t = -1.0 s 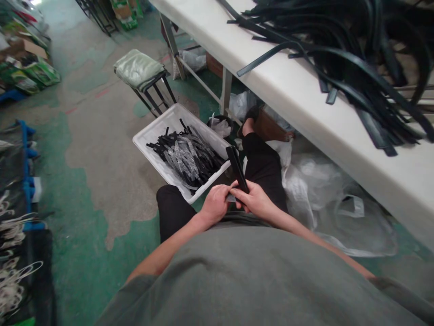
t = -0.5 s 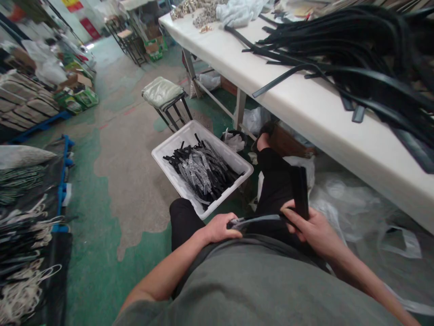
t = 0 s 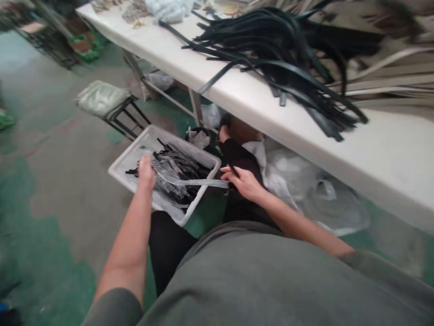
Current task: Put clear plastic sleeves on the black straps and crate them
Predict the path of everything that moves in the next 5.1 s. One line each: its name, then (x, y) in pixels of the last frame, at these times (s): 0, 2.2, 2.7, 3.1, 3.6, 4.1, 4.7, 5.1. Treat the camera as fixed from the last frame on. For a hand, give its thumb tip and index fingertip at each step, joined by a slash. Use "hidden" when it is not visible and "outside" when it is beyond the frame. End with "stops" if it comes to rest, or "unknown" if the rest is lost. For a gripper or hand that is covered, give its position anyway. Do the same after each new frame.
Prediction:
black strap: (235, 173) hidden hidden hidden (189, 192) (187, 191) (198, 192) (197, 190)
clear plastic sleeve: hidden (193, 214) (192, 215) (191, 215) (189, 216) (194, 211) (200, 213) (205, 214)
left hand: (150, 157)/(155, 157) (196, 227)/(195, 224) unknown

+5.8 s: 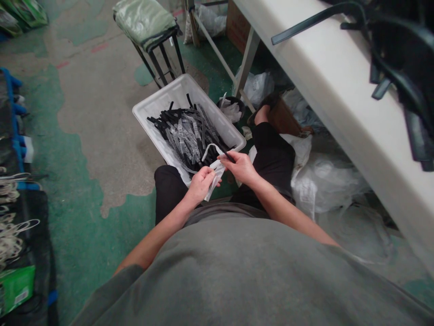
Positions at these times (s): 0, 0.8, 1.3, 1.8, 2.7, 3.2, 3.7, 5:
black strap: hidden hidden hidden (219, 166) (210, 185) (214, 174) (215, 172) (212, 173)
black strap: (229, 157) (224, 156) (225, 138) (227, 148) (231, 167) (228, 170) (227, 169) (231, 177)
clear plastic sleeve: (215, 176) (219, 175) (209, 167) (193, 161) (187, 161) stops
left hand: (218, 173)/(215, 176) (221, 194)/(224, 196) (218, 184)/(215, 186) (199, 162)/(199, 165) (193, 160)/(194, 164) (198, 164)/(198, 167) (200, 166)/(200, 169) (217, 179)/(217, 181)
right hand: (220, 160)/(219, 162) (217, 159)/(221, 165) (223, 152)/(220, 157) (229, 174)/(234, 182) (224, 185)/(227, 186) (225, 177)/(232, 183) (226, 176)/(232, 180) (229, 181)/(221, 169)

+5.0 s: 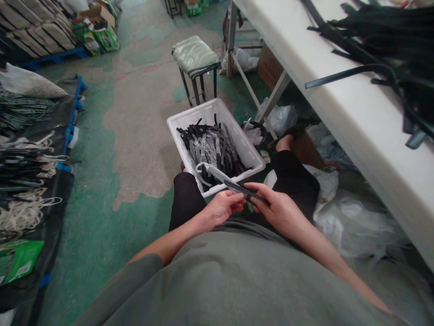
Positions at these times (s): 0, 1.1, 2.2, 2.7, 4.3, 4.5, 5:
black strap: (237, 188) (242, 190) (238, 187) (241, 186) (228, 140) hidden hidden
black strap: (256, 196) (262, 196) (285, 212) (279, 164) (310, 191) (324, 228) (382, 277)
clear plastic sleeve: (216, 173) (223, 179) (238, 187) (238, 188) (228, 140) hidden hidden
left hand: (242, 194)/(240, 196) (233, 184)/(228, 187) (183, 140)/(190, 139) (230, 174)/(233, 171) (213, 124)/(210, 119) (217, 158)/(215, 155) (232, 198)/(228, 193)
right hand: (254, 198)/(246, 186) (258, 198)/(250, 184) (278, 216)/(273, 221) (265, 183)/(262, 162) (302, 190)/(290, 187) (316, 232)/(302, 236) (381, 260)/(375, 260)

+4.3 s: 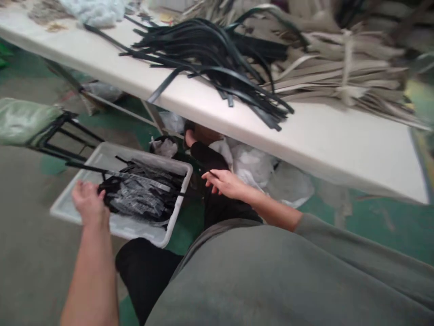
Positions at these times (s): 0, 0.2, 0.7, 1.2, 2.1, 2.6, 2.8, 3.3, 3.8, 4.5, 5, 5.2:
black strap: (212, 174) (237, 191) (282, 180) (241, 157) (160, 195) (168, 218) (166, 220) (180, 211) (182, 215) (180, 203) (178, 222) (182, 223)
clear plastic sleeve: hidden hidden hidden (224, 182) (161, 219) (156, 226) (156, 231) (172, 223) (173, 230) (169, 223) (152, 227) (151, 225)
left hand: (96, 184)/(88, 182) (138, 204)/(134, 202) (180, 224)/(177, 220) unknown
right hand: (206, 179)/(201, 181) (234, 199)/(233, 209) (274, 173)/(274, 174) (226, 167)/(223, 176) (157, 210)/(163, 216) (169, 234)/(175, 224) (172, 225)/(176, 225) (183, 223)/(186, 225) (190, 227)/(194, 230) (180, 217)/(188, 220) (187, 219)/(199, 220) (189, 218)/(204, 221)

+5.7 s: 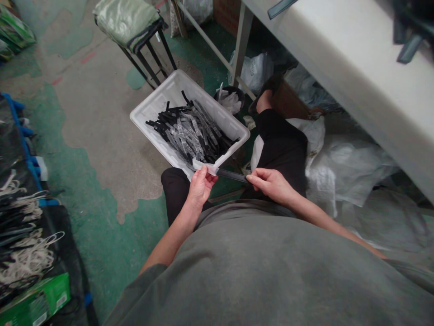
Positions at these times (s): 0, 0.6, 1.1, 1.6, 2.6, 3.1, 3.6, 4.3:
black strap: (233, 176) (236, 175) (232, 169) (231, 168) (227, 165) (203, 177) (235, 189) (242, 168)
clear plastic sleeve: (205, 167) (208, 168) (202, 162) (207, 162) (216, 163) (209, 181) (233, 191) (239, 168)
left hand: (206, 164)/(207, 169) (220, 169)/(219, 173) (223, 164)/(224, 167) (219, 164)/(220, 166) (222, 164)/(225, 157) (179, 140)/(182, 134) (224, 177)/(229, 168) (224, 179)/(225, 181)
right hand: (247, 176)/(256, 188) (246, 181)/(237, 167) (248, 172)/(237, 154) (244, 172)/(236, 152) (242, 169)/(234, 164) (258, 184)/(251, 179) (263, 162)/(251, 158) (268, 172)/(262, 173)

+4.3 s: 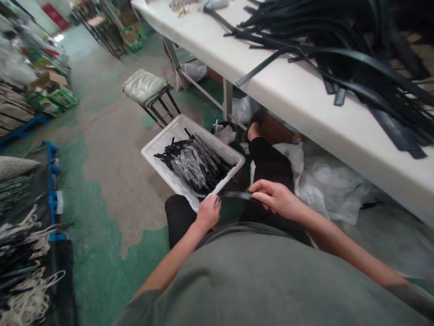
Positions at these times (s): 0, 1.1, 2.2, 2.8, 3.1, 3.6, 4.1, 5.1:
black strap: (235, 195) (241, 221) (227, 207) (229, 145) hidden hidden hidden hidden
clear plastic sleeve: (232, 195) (232, 213) (225, 218) (229, 145) hidden hidden hidden hidden
clear plastic sleeve: hidden hidden hidden hidden hidden (361, 203) (308, 206) (237, 151)
left hand: (221, 206)/(222, 207) (204, 185)/(215, 184) (215, 204)/(215, 207) (184, 156)/(185, 155) (204, 182)/(205, 183) (235, 200)/(235, 200) (275, 215)/(274, 216) unknown
right hand: (253, 197)/(250, 198) (297, 237)/(281, 234) (257, 155)/(250, 152) (265, 177)/(266, 162) (358, 216)/(349, 219) (344, 213)/(340, 218) (277, 220)/(275, 226) (226, 183)/(229, 183)

